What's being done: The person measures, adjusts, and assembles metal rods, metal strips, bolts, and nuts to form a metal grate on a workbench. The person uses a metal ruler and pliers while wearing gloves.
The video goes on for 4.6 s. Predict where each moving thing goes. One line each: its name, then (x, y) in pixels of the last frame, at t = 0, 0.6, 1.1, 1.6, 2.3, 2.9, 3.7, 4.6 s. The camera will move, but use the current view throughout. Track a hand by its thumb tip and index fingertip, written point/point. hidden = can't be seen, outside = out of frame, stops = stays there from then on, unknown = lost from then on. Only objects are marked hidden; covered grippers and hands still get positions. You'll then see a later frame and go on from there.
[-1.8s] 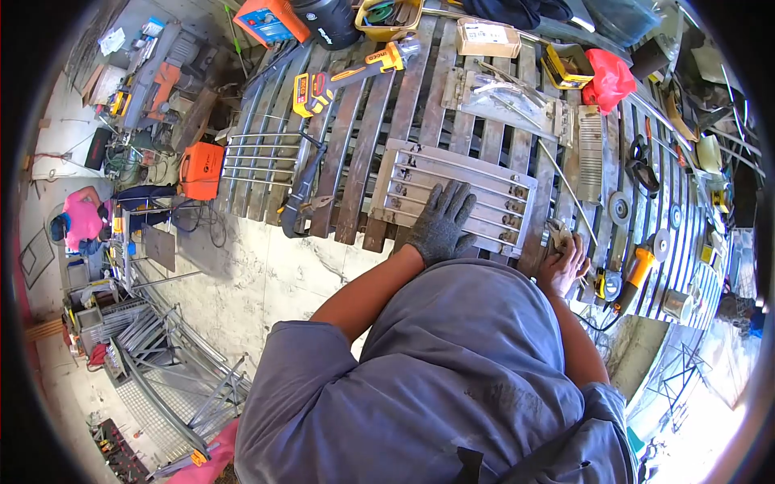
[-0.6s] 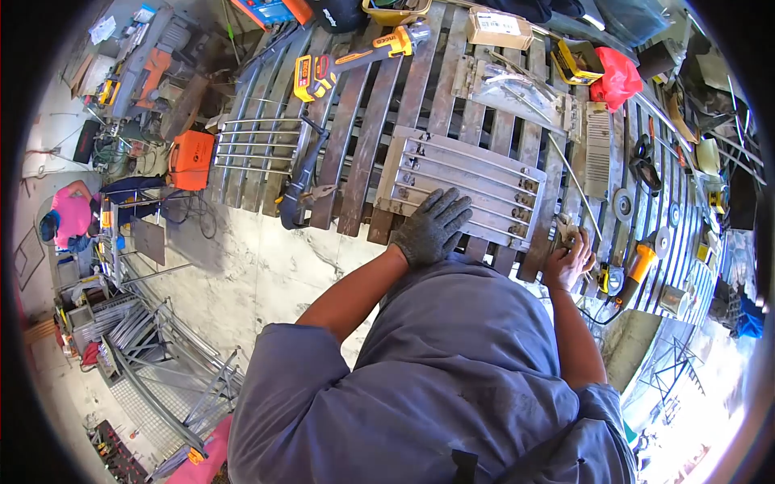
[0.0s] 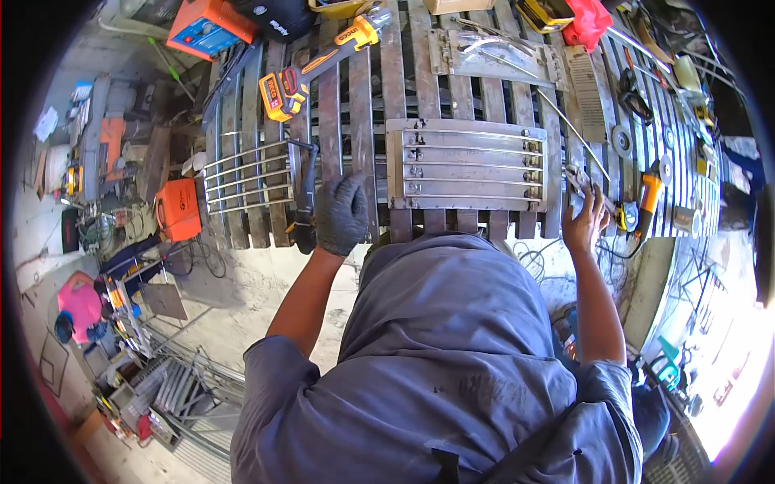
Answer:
left hand: (363, 190)/(363, 175) (402, 144)/(403, 123) (418, 154)/(421, 135) (395, 163)/(393, 144) outside outside (618, 352)/(626, 349) (520, 359)/(522, 355)
right hand: (571, 205)/(586, 187) (506, 299)/(519, 277) (510, 295)/(519, 282) (560, 251)/(562, 251) (536, 429)/(530, 415) (480, 445)/(483, 431) (511, 367)/(513, 361) (331, 322)/(325, 320)

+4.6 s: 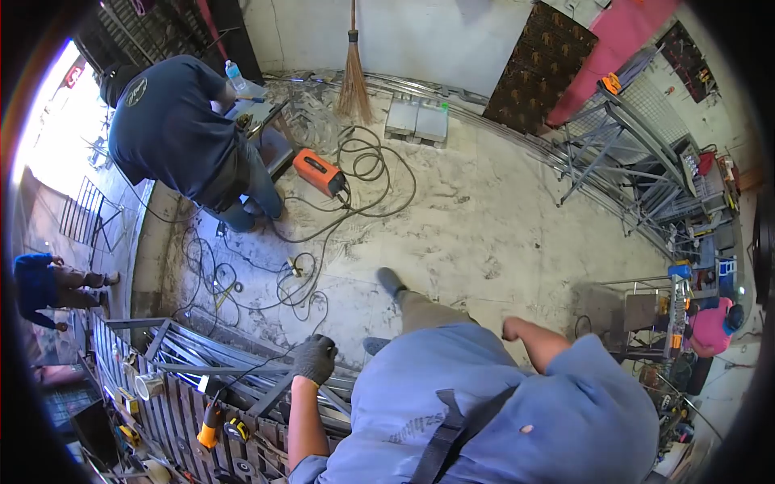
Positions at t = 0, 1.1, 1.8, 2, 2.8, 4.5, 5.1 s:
left hand: (336, 350)/(332, 347) (415, 213)/(405, 220) (407, 88)/(402, 95) (401, 81)/(394, 84) (367, 56)/(366, 60) (371, 78)/(368, 75) (366, 79)/(366, 75)
right hand: (502, 340)/(506, 339) (553, 256)/(552, 258) (518, 91)/(515, 90) (493, 41)/(488, 39) outside unknown

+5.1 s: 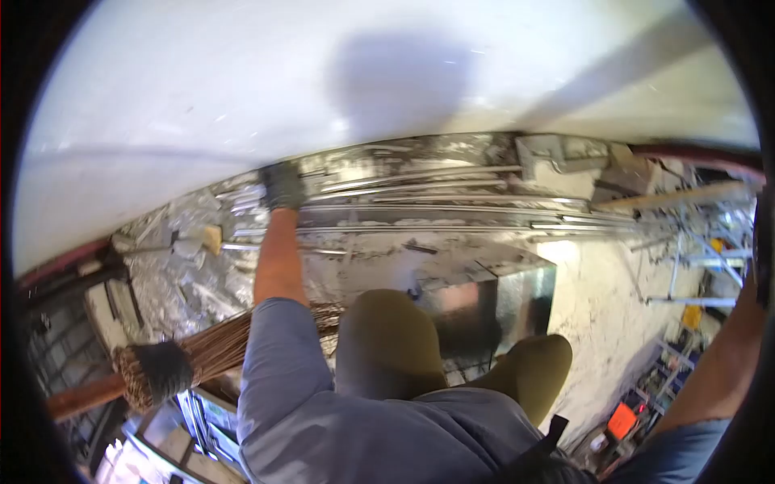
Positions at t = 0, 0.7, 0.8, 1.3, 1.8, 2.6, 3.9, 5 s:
long silver flat metal strip: (285, 181) (489, 204) (567, 267) hidden hidden outside outside outside
left hand: (297, 182)/(292, 167) (518, 262)/(536, 240) (569, 324)/(577, 304) unknown

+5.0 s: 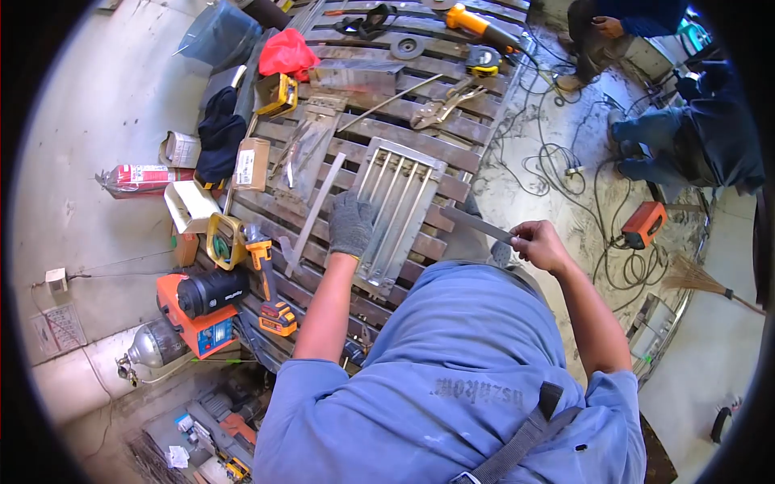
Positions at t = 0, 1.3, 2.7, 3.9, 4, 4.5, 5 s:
dark flat metal strip: (482, 226) (458, 186) (435, 201) (405, 183) stops
silver flat metal strip: hidden (308, 225) (314, 216) (320, 202) stops
left hand: (364, 205)/(354, 192) (355, 219)/(352, 204) (314, 211)/(313, 206) (371, 173)/(365, 166) stops
right hand: (514, 242)/(512, 239) (491, 196)/(494, 202) (458, 215)/(459, 211) (441, 205)/(444, 190) (439, 203)/(442, 188) (430, 198)/(437, 180) (435, 197)/(440, 185)

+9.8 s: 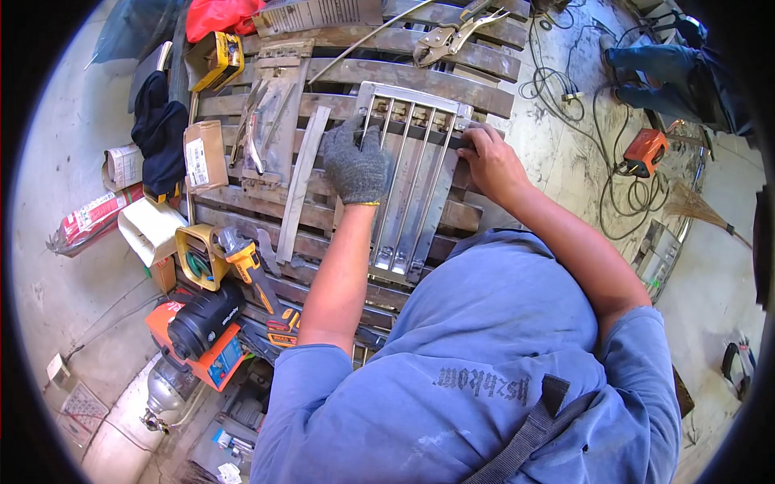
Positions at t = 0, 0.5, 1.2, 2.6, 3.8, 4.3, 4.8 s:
left hand: (374, 131)/(361, 120) (373, 131)/(362, 120) (372, 132)/(360, 121) (370, 135)/(360, 125) (389, 138)/(361, 126) stops

